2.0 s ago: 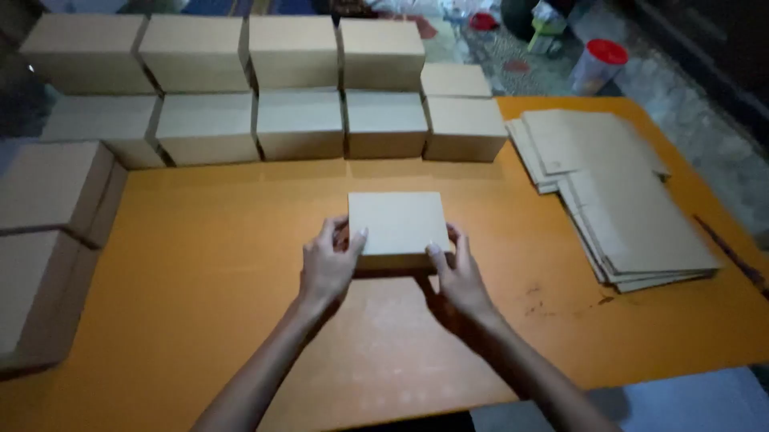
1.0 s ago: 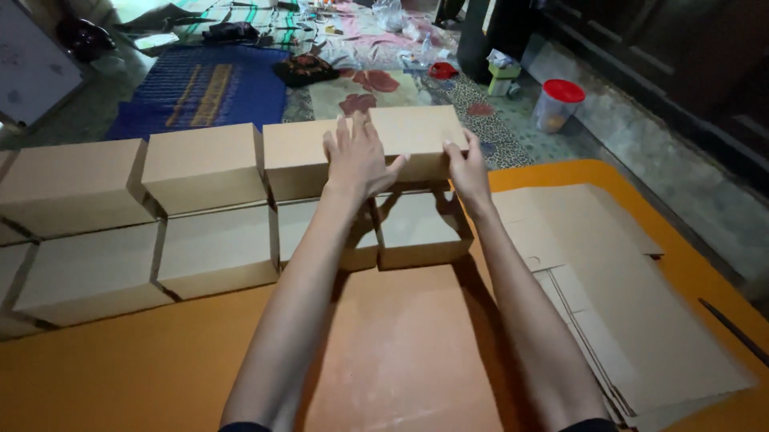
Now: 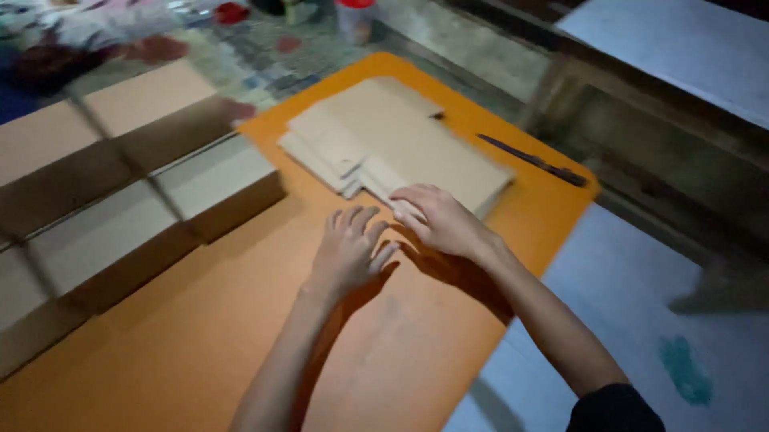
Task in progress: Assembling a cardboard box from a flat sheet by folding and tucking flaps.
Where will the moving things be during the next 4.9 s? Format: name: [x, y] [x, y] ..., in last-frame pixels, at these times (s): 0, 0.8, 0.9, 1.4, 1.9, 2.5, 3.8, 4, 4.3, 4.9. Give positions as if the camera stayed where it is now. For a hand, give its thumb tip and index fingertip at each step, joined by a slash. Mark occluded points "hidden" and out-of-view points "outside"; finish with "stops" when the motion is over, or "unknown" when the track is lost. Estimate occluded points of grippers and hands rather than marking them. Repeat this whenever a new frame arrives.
flat die-cut cardboard sheet: [396, 144] [380, 142] [384, 145] [377, 141] [390, 149] [382, 142] [396, 243] [382, 289] [316, 292] [180, 362]
left hand: [394, 248]/[385, 228] [415, 219]/[416, 214] [419, 214]/[418, 211] [447, 241]/[440, 236] [450, 182]/[426, 158] [381, 180]/[375, 165] [348, 149]/[353, 131] [300, 191]/[317, 197] [170, 321]/[173, 337] outside
right hand: [400, 215]/[389, 199] [436, 215]/[429, 201] [442, 212]/[433, 197] [449, 186]/[438, 180] [455, 216]/[436, 190] [458, 200]/[432, 173] [538, 282]/[524, 290] [563, 287]/[550, 269] [514, 252]/[508, 241] [296, 264]/[323, 263]

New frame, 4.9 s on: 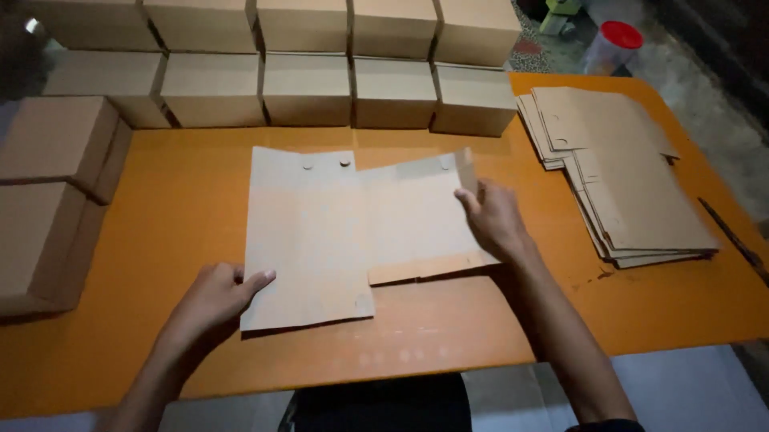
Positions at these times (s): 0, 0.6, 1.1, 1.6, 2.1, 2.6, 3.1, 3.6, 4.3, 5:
flat die-cut cardboard sheet: [358, 228] [290, 257] [266, 265] [267, 261] [266, 264] [266, 266] [273, 263] [303, 246] [290, 237] [294, 237]
left hand: [266, 280]/[250, 310] [370, 212]/[366, 193] [352, 198]/[359, 167] [351, 202]/[363, 191] [343, 199]/[355, 172] [347, 196]/[358, 183] [330, 195]/[348, 158] [343, 234]/[333, 199] [335, 216]/[331, 186] [307, 208]/[303, 178]
right hand: [454, 196]/[474, 206] [398, 241]/[410, 189] [358, 274]/[361, 230] [353, 237]/[365, 206] [353, 232]/[364, 200] [368, 275]/[385, 245] [377, 219]/[376, 187] [401, 191]/[405, 183] [404, 166]/[363, 170] [303, 207]/[316, 179]

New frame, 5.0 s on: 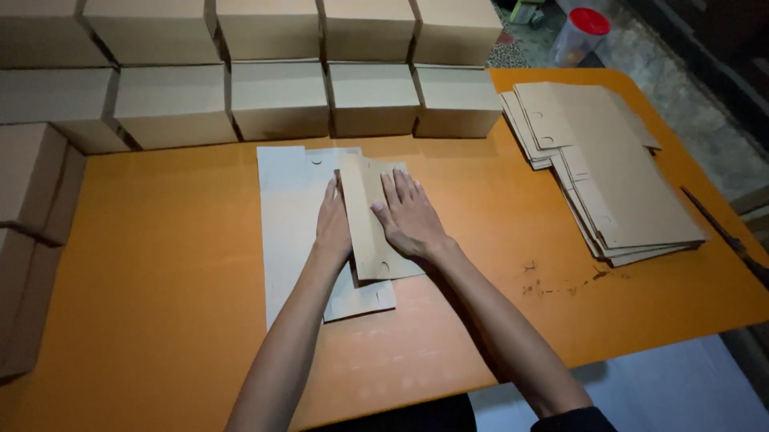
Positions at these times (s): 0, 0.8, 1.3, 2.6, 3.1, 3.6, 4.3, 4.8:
flat die-cut cardboard sheet: [358, 230] [354, 228] [368, 230] [341, 314] [350, 280] [336, 293] stops
left hand: [372, 204]/[370, 175] [382, 220]/[377, 189] [411, 232]/[404, 199] [426, 330]/[421, 271] [389, 237]/[383, 216] [357, 194]/[363, 170] [377, 205]/[381, 193] [374, 202]/[378, 191]
right hand: [373, 202]/[384, 177] [404, 257]/[418, 204] [478, 256]/[467, 236] [437, 252]/[444, 216] [425, 294]/[458, 248] [408, 294]/[407, 249] [373, 274]/[387, 238] [381, 263]/[392, 228]

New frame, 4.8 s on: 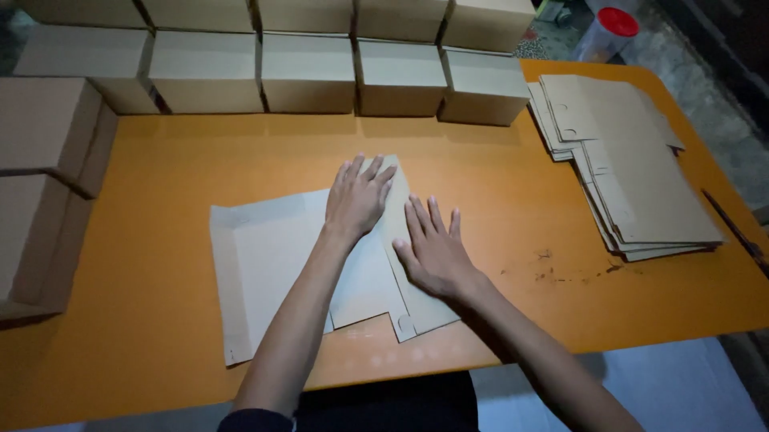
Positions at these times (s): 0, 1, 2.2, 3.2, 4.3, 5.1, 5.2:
flat die-cut cardboard sheet: [348, 262] [353, 257] [358, 238] [356, 237] [394, 232] [335, 236] [331, 234]
left hand: [392, 181]/[396, 171] [364, 166]/[385, 158] [387, 211]/[392, 195] [383, 220]/[396, 203] [368, 213]/[380, 192] [381, 198]/[371, 184] [401, 193]/[389, 188]
right hand: [395, 239]/[408, 207] [463, 269]/[460, 232] [371, 198]/[386, 177] [388, 339]/[397, 276] [497, 268]/[524, 236] [434, 260]/[438, 249] [433, 249]/[440, 237]

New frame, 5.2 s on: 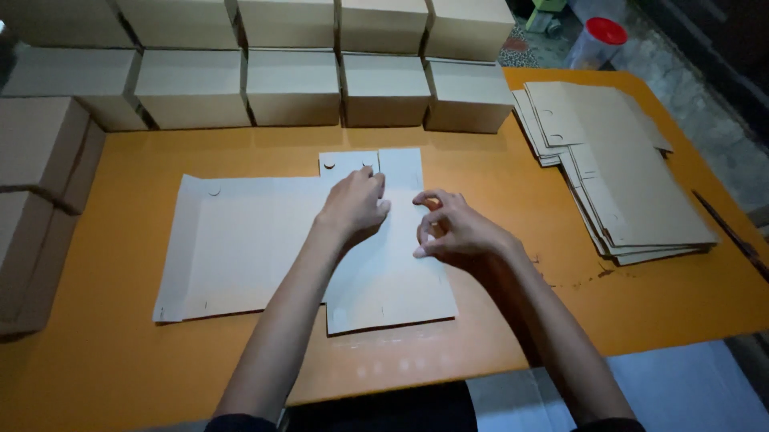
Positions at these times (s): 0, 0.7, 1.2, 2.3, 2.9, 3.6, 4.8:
flat die-cut cardboard sheet: [317, 245] [317, 247] [315, 246] [337, 241] [349, 238] [372, 233] [402, 236]
left hand: [387, 202]/[376, 197] [384, 192]/[390, 171] [401, 221]/[404, 201] [388, 199]/[399, 182] [390, 185]/[354, 140] [400, 209]/[402, 188] [388, 223]/[359, 172]
right hand: [419, 257]/[426, 245] [450, 159]/[438, 164] [405, 226]/[406, 209] [436, 206]/[428, 180] [419, 190]/[428, 175] [401, 221]/[402, 189] [429, 168]/[440, 143]

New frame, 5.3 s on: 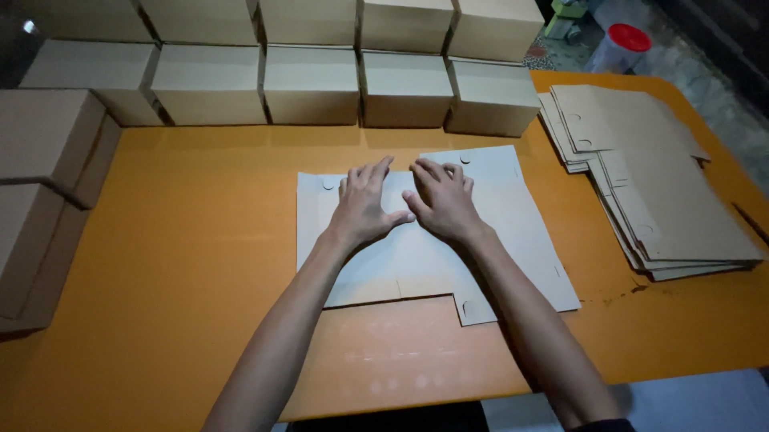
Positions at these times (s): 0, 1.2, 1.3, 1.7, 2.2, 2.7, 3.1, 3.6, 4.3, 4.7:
flat die-cut cardboard sheet: [435, 240] [453, 243] [458, 244] [463, 242] [465, 241] [463, 239] [463, 237] stops
left hand: [410, 222]/[392, 160] [394, 218]/[423, 183] [396, 217]/[418, 183] [398, 221]/[396, 168] [394, 216]/[394, 199] [388, 215]/[396, 191] [370, 210]/[389, 192] [363, 207]/[357, 152] [350, 206]/[350, 176] [355, 208]/[362, 183]
right hand: [406, 194]/[413, 168] [428, 181]/[429, 185] [436, 182]/[443, 186] [442, 183]/[455, 163] [408, 193]/[407, 180] [396, 216]/[394, 190] [393, 212]/[389, 192] [359, 185]/[357, 172] [352, 199]/[345, 202] [376, 183]/[369, 178]

